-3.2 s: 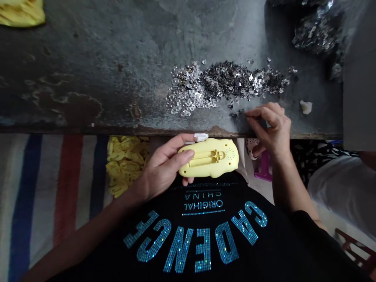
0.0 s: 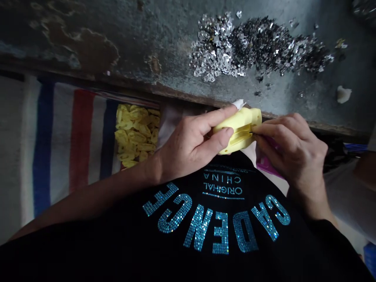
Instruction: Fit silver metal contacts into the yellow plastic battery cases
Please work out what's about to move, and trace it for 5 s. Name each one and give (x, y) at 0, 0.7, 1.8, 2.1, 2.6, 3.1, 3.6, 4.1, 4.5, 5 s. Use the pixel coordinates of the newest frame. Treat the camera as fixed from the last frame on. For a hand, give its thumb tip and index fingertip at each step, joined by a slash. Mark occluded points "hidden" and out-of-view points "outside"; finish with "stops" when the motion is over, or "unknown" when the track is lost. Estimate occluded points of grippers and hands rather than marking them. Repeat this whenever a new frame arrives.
yellow plastic battery case: (237, 130) (243, 127) (226, 118) (196, 116) (200, 112) (201, 113) (219, 121) stops
small silver metal contact: hidden hidden hidden hidden (242, 94) (241, 89) (235, 117) (236, 119) (232, 117) (235, 119)
left hand: (236, 128)/(239, 106) (236, 138)/(251, 106) (226, 144)/(221, 130) (193, 116)/(194, 120) (195, 112)/(198, 113) (198, 113)/(200, 118) (218, 121)/(217, 126) (226, 130)/(217, 134) (224, 126)/(217, 132) (224, 123)/(222, 129)
right hand: (254, 138)/(246, 136) (252, 133)/(264, 106) (240, 119)/(246, 87) (244, 82)/(240, 82) (245, 96)/(244, 95) (240, 92)/(243, 99) (235, 116)/(238, 123) (237, 118)/(241, 125) (233, 118)/(236, 122) (239, 125)/(235, 122)

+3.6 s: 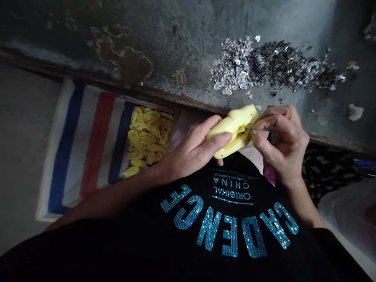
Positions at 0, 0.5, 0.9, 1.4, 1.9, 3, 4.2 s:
yellow plastic battery case: (234, 131) (237, 133) (235, 132) (236, 132) (242, 135) (243, 137) (272, 164)
left hand: (234, 131)/(231, 135) (241, 140)/(231, 142) (240, 136)/(231, 141) (239, 133)/(235, 138) (245, 143)/(234, 145) (246, 139)/(237, 145) (260, 207)/(279, 164)
right hand: (250, 128)/(252, 133) (252, 129)/(255, 136) (248, 129)/(251, 133) (252, 135)/(249, 132) (253, 136)/(255, 137) (283, 120)/(285, 115) (276, 157)/(312, 129)

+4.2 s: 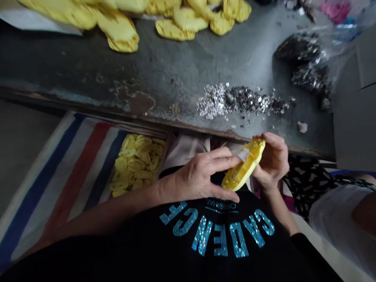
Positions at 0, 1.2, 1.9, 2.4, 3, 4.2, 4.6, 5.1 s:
yellow plastic battery case: hidden (167, 9) (207, 142) (206, 148) (218, 145) stops
left hand: (240, 202)/(248, 164) (128, 145)/(131, 148) (202, 141)/(195, 136) (203, 145)/(199, 141) (218, 144)/(211, 141) (220, 146)/(213, 145) (218, 144)/(211, 142) (218, 146)/(210, 143)
right hand: (248, 161)/(263, 137) (178, 31)/(172, 28) (260, 137)/(259, 137) (255, 130)/(252, 126) (259, 127)/(259, 127) (239, 147)/(234, 145) (240, 149)/(235, 144) (241, 149)/(235, 145)

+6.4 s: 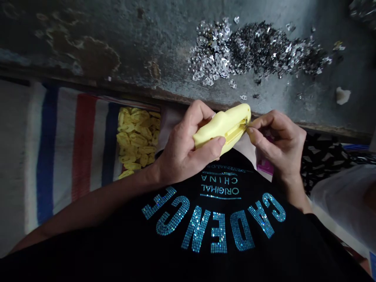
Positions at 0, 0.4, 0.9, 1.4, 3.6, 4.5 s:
yellow plastic battery case: (223, 129) (224, 131) (240, 140) (256, 165) (202, 111) (219, 124)
small silver metal contact: hidden hidden hidden hidden (242, 99) (245, 121)
left hand: (231, 146)/(215, 129) (230, 145)/(215, 129) (243, 179)/(236, 143) (233, 204)/(270, 145) (190, 110)/(197, 113) (211, 116)/(218, 106)
right hand: (246, 128)/(251, 135) (246, 128)/(253, 132) (244, 135)/(249, 117) (262, 149)/(272, 130) (251, 97)/(247, 98) (246, 127)/(245, 125)

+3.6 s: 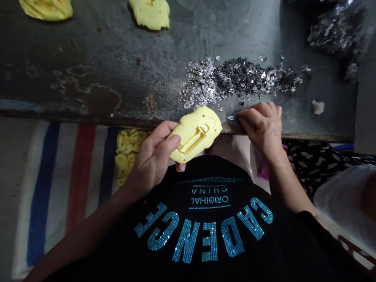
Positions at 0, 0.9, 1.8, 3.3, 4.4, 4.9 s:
yellow plastic battery case: (195, 135) (210, 145) (216, 152) (238, 156) (191, 141) (213, 149)
small silver metal contact: (231, 118) (232, 141) (231, 150) hidden hidden hidden
small silver metal contact: hidden hidden hidden hidden (226, 116) (226, 141)
left hand: (184, 135)/(190, 136) (202, 140)/(209, 128) (213, 146)/(221, 134) (243, 198)/(238, 137) (190, 158)/(175, 147) (216, 170)/(211, 129)
right hand: (239, 115)/(236, 116) (233, 147)/(232, 145) (236, 155)/(224, 155) (237, 156)/(244, 127) (232, 117)/(232, 118) (227, 146)/(230, 141)

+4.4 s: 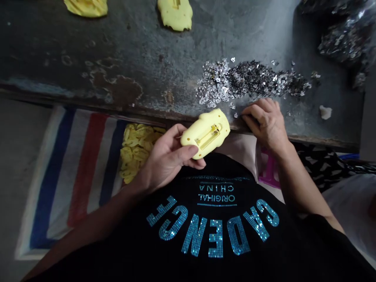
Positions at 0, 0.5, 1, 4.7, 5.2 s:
yellow plastic battery case: (206, 134) (226, 143) (227, 144) hidden hidden
yellow plastic battery case: (175, 13) hidden hidden outside (208, 154)
small silver metal contact: (236, 115) (239, 135) (238, 138) hidden hidden
left hand: (204, 149)/(189, 139) (229, 161)/(223, 125) (232, 161)/(228, 128) (173, 14)/outside (197, 159)/(191, 143)
right hand: (243, 116)/(242, 117) (241, 139)/(242, 137) (237, 138)/(242, 136) unknown

